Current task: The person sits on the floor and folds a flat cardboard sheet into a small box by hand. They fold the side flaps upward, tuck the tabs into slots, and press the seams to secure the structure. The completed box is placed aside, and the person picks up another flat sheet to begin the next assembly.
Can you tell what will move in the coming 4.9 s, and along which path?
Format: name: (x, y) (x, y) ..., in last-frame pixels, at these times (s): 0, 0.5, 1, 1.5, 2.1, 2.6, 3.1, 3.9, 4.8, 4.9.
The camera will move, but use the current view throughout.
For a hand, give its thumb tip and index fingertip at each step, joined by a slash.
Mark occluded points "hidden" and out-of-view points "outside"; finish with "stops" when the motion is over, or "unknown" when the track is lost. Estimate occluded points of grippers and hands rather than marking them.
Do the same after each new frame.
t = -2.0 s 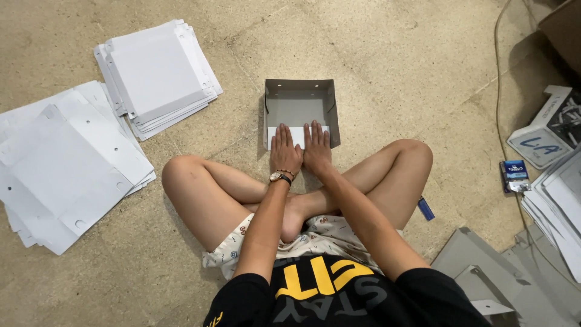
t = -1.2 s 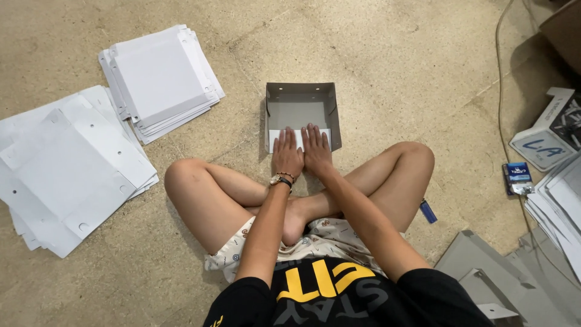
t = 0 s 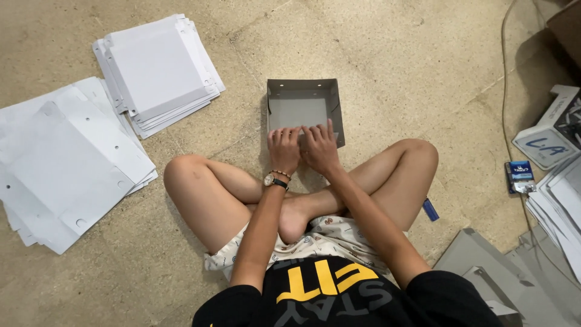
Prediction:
grey and white cardboard box: (304, 114) (304, 116) (300, 118) (295, 118) (287, 113) (270, 110) (267, 110) (260, 112) (296, 101) (306, 101)
left hand: (296, 141)/(299, 128) (273, 139)/(262, 120) (272, 140)/(270, 135) (260, 140)/(257, 137) (264, 132)/(245, 114) (302, 133)/(300, 119) (303, 135)/(298, 122) (303, 128)/(297, 121) (312, 141)/(302, 113) (317, 158)/(296, 129)
right hand: (305, 150)/(302, 127) (341, 137)/(352, 113) (335, 135)/(336, 128) (327, 130)/(334, 132) (330, 127)/(329, 135) (305, 114)/(308, 119) (299, 116)/(303, 123) (294, 129)/(296, 119) (314, 126)/(321, 110) (323, 120)/(337, 101)

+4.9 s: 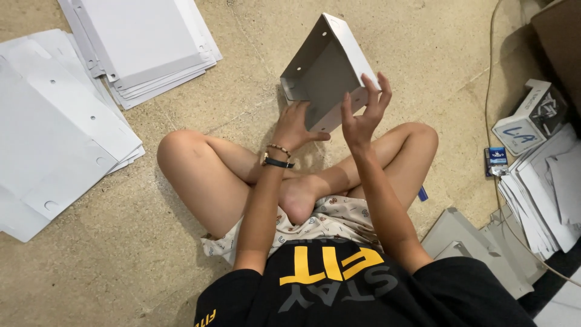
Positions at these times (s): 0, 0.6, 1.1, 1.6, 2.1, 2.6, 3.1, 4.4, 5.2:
grey and white cardboard box: (328, 73) (302, 76) (298, 92) (295, 94) (295, 94) stops
left hand: (335, 135)/(309, 103) (338, 114)/(324, 105) (315, 82)/(309, 82) (313, 83)/(306, 76) (312, 86)/(305, 83) (311, 80)/(304, 81) (320, 86)/(310, 83) (320, 91)/(321, 98) (328, 91)/(326, 96)
right hand: (346, 94)/(364, 75) (340, 89)/(365, 54) (313, 124)/(347, 85) (316, 116)/(326, 105) (315, 119)/(326, 110) (317, 116)/(328, 108) (319, 114)/(329, 108) (333, 97)/(335, 95) (329, 98)/(332, 98)

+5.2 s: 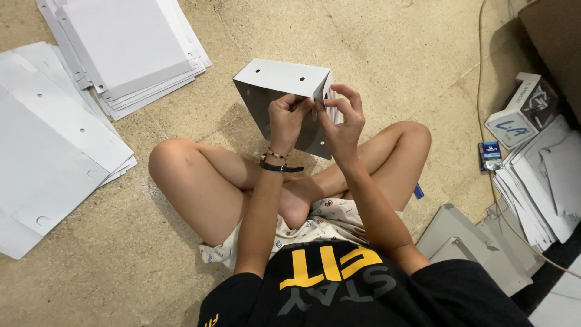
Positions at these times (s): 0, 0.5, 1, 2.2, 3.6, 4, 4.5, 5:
grey and white cardboard box: (287, 104) (283, 108) (293, 91) (307, 93) (294, 105) (296, 112) (294, 116) (335, 74)
left hand: (317, 96)/(315, 101) (312, 89)/(312, 96) (316, 110)/(291, 87) (282, 139)/(284, 114) (265, 142)/(262, 140) (262, 141)/(261, 144) (260, 142)/(263, 150) (277, 112)/(254, 106)
right hand: (317, 103)/(321, 103) (318, 107)/(326, 93) (326, 86)/(356, 62) (323, 136)/(323, 128) (337, 124)/(344, 114) (335, 131)/(337, 126) (334, 137)/(334, 128) (347, 114)/(354, 114)

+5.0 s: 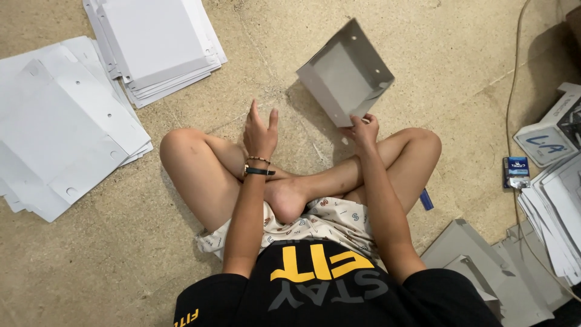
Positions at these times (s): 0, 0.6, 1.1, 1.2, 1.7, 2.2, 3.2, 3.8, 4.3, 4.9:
grey and white cardboard box: (346, 74) (362, 58) (395, 24) (400, 22) stops
flat white square cardboard sheet: (155, 35) (155, 35) (155, 35) (155, 35) (151, 32) (161, 31) (280, 68) (283, 64) (282, 66) (284, 61)
left hand: (274, 108)/(255, 102) (290, 142)/(273, 126) (281, 131)/(268, 122) (263, 119)/(254, 115) (143, 69)/(122, 70) (158, 72)/(141, 78) (258, 102)/(250, 101) (252, 99)/(243, 96) (249, 99)/(242, 97) (284, 87)/(269, 66)
right hand: (352, 116)/(360, 115) (354, 91)/(360, 98) (365, 58)/(375, 72) (330, 64)/(337, 62) (200, 57)/(215, 50) (198, 62)/(217, 48) (302, 95)/(308, 81) (302, 93)/(310, 77) stops

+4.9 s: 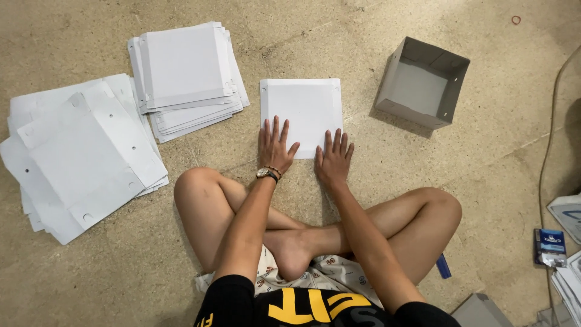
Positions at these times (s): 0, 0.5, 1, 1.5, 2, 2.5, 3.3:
right hand: (318, 147)/(327, 132) (308, 106)/(329, 91) (307, 125)/(325, 108) (307, 88)/(328, 75) (299, 96)/(317, 81) (298, 97)/(310, 80) (298, 131)/(317, 110)

